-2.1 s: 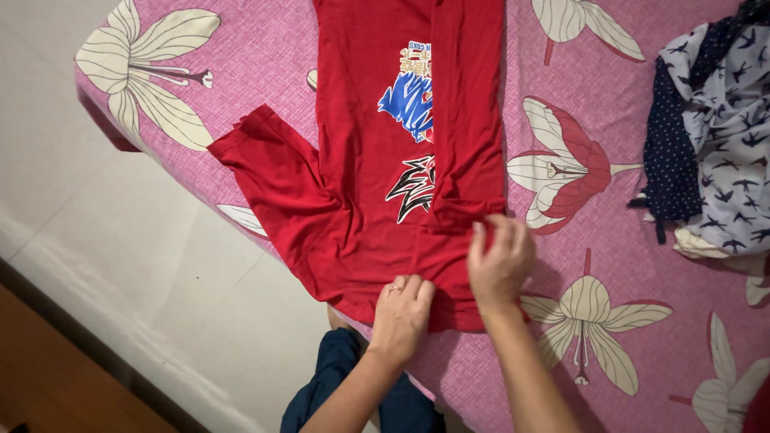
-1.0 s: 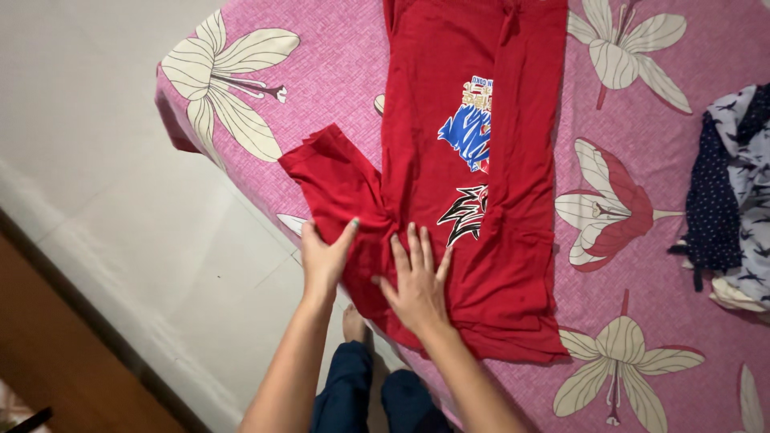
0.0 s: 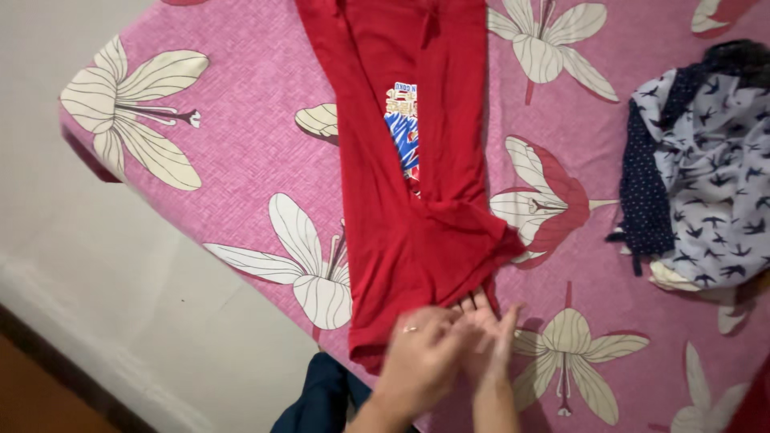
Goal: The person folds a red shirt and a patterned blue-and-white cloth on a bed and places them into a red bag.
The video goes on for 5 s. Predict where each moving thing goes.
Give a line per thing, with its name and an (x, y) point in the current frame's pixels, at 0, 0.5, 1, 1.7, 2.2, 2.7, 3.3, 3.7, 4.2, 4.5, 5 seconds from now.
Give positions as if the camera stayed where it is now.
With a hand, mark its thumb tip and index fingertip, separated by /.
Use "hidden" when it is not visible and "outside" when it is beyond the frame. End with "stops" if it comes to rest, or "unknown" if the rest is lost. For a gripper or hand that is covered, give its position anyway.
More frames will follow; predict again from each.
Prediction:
red t-shirt: (415, 180) (424, 183) (419, 169) (435, 119) (428, 142) (421, 171) (423, 171) (427, 163) (423, 165) (420, 174) (422, 197)
left hand: (466, 345)/(473, 318) (381, 346)/(381, 329) (364, 82)/(349, 87) outside (416, 95)/(421, 81) (432, 274)/(430, 223) (442, 329)/(440, 300) (378, 240)/(367, 227) (407, 215)/(412, 181) (404, 218)/(409, 184) (355, 262)/(381, 238)
right hand: (512, 297)/(473, 281) (461, 290)/(489, 283) (395, 132)/(405, 121) (408, 121)/(422, 118) (525, 187)/(530, 188) (520, 206)/(518, 202) (399, 289)/(398, 221) (427, 211)/(429, 199) (435, 279)/(446, 265) (452, 297)/(454, 291) (496, 289)/(476, 275)

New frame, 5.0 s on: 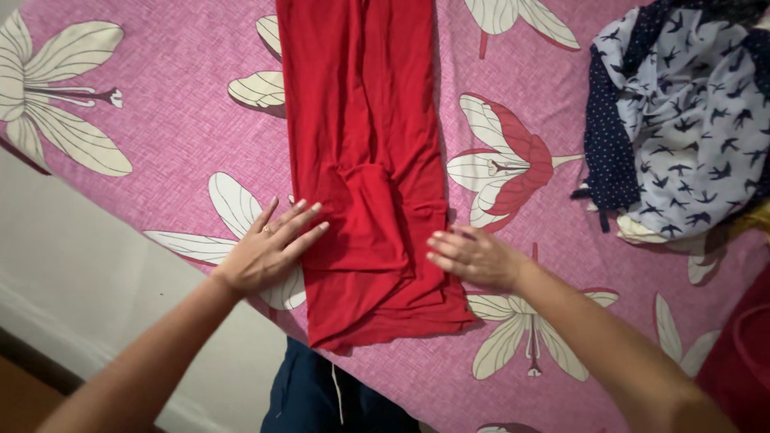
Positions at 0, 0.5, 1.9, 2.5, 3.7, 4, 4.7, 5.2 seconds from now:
red t-shirt: (367, 168) (365, 151) (358, 171) (359, 173) (487, 103) (618, 45) (412, 243) (434, 212)
left hand: (299, 246)/(324, 218) (328, 303)/(376, 264) (299, 203)/(277, 206) (290, 233)/(276, 236) outside/(441, 2) (496, 37)/(512, 3) (338, 233)/(352, 229) (390, 171)/(387, 171)
right hand: (456, 258)/(434, 247) (409, 279)/(382, 263) (415, 195)/(435, 191) (424, 240)/(436, 238) (602, 132)/(586, 110) (704, 155)/(735, 94) (452, 309)/(457, 291) (489, 234)/(486, 228)

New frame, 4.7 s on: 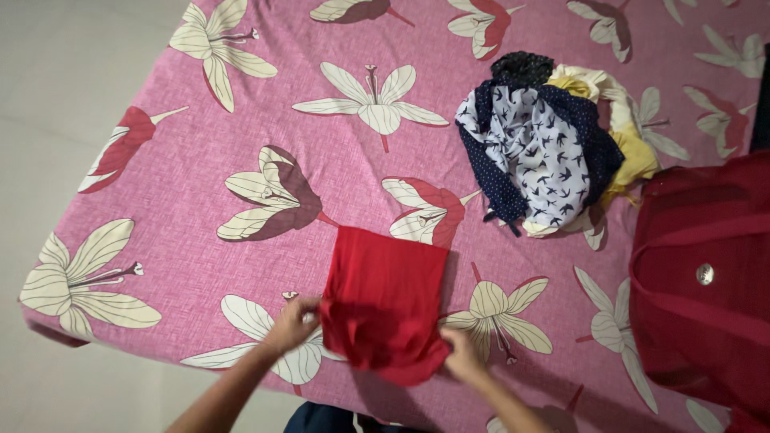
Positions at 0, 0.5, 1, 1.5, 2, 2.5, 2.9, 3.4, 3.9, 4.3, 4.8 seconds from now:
red t-shirt: (385, 303) (391, 273) (391, 264) (390, 259) (393, 264) (490, 319) (643, 399) outside outside outside outside
left hand: (323, 318)/(333, 310) (346, 256)/(345, 256) (396, 263)/(377, 226) (391, 256)/(385, 224) (368, 262)/(337, 253) (463, 310)/(457, 296) (607, 383)/(600, 362) outside outside outside outside
right hand: (439, 344)/(437, 327) (438, 272)/(436, 268) (394, 257)/(418, 234) (393, 254)/(413, 231) (431, 270)/(444, 274) (545, 329)/(543, 312) (723, 424)/(718, 401) outside outside outside outside

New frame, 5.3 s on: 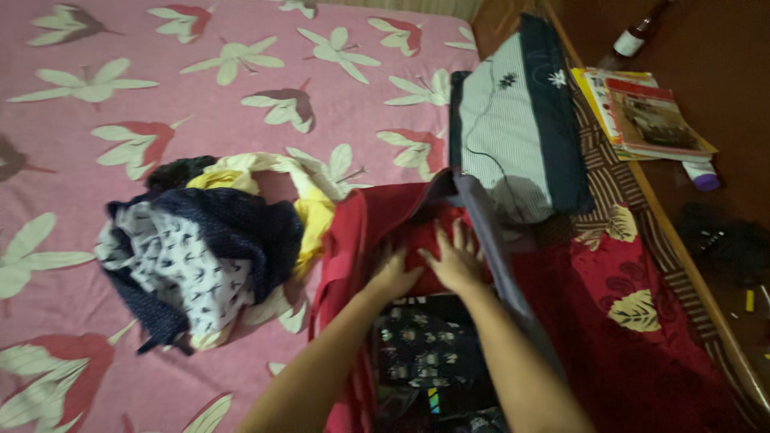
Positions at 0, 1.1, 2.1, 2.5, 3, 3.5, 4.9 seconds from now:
red t-shirt: (427, 247) (422, 265) stops
blue-and-white bird-print cloth: (195, 262) (206, 264) (253, 350) (239, 389) (220, 429) (264, 389) (142, 379)
left hand: (424, 269)/(405, 233) (234, 326)/(221, 314) outside/(196, 412) outside outside (129, 398)/(145, 382) outside
right hand: (420, 253)/(439, 222) (228, 328)/(229, 316) (240, 392)/(233, 387) (206, 399)/(227, 369) (171, 412)/(168, 394) (90, 427)/(96, 410) outside

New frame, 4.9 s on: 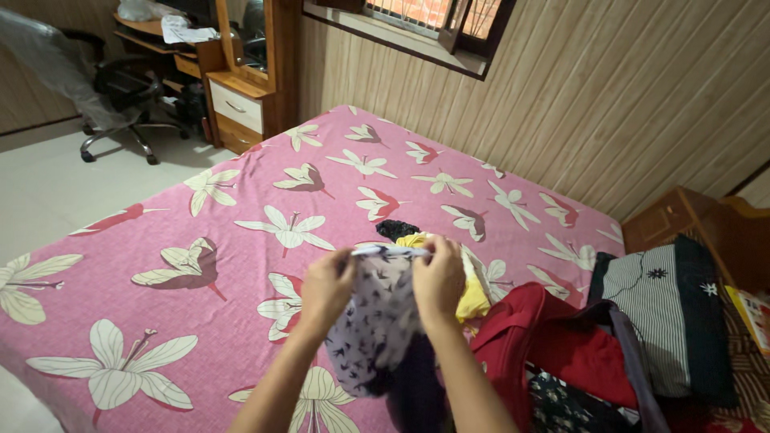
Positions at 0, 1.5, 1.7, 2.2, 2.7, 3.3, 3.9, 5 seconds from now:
blue-and-white bird-print cloth: (379, 319) (395, 358) (399, 364) (380, 381) (394, 351) (340, 384) (383, 354) (368, 411)
left hand: (357, 259)/(356, 252) (380, 313)/(376, 300) (375, 317)/(368, 310) (387, 337)/(376, 335) (299, 348)/(308, 326) (311, 338)/(298, 331) (317, 352)/(316, 338) (354, 366)/(354, 349)
right hand: (419, 256)/(422, 247) (450, 295)/(443, 301) (451, 321)/(465, 313) (384, 359)/(382, 343) (482, 291)/(485, 289) (368, 303)/(372, 277) (449, 259)/(457, 260) (371, 357)/(369, 338)

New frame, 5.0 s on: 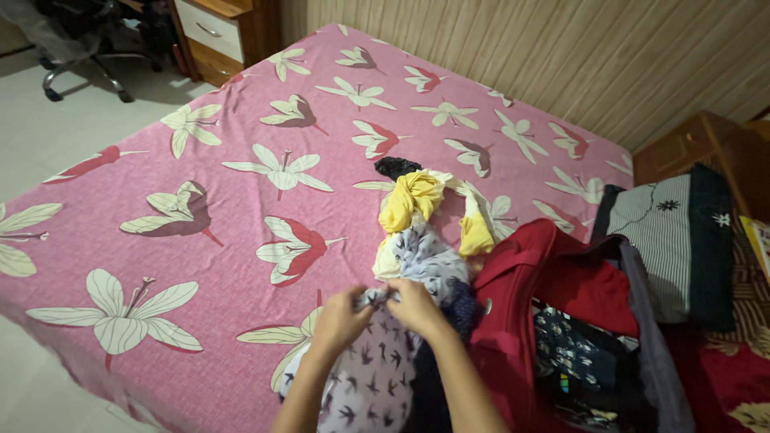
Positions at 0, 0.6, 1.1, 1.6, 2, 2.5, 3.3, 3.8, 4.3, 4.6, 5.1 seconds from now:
blue-and-white bird-print cloth: (385, 349) (398, 337) (411, 336) (437, 307) (433, 300) (383, 344) (309, 272) (297, 216) (328, 284) (360, 274) (373, 268)
left hand: (369, 307)/(368, 292) (335, 295)/(332, 287) (347, 282)/(355, 288) (375, 294)/(378, 284) (381, 311)/(383, 302) (311, 262)/(317, 274) (16, 190)/(24, 177) outside (162, 314)/(170, 307) (309, 329)/(313, 309) (351, 291)/(353, 284)
right hand: (385, 299)/(383, 280) (433, 246)/(439, 242) (451, 248)/(466, 237) (385, 312)/(389, 291) (410, 317)/(412, 298) (385, 322)/(390, 319) (458, 202)/(469, 199) (505, 199)/(524, 184) (457, 313)/(462, 304) (336, 343)/(337, 306) (389, 282)/(388, 279)

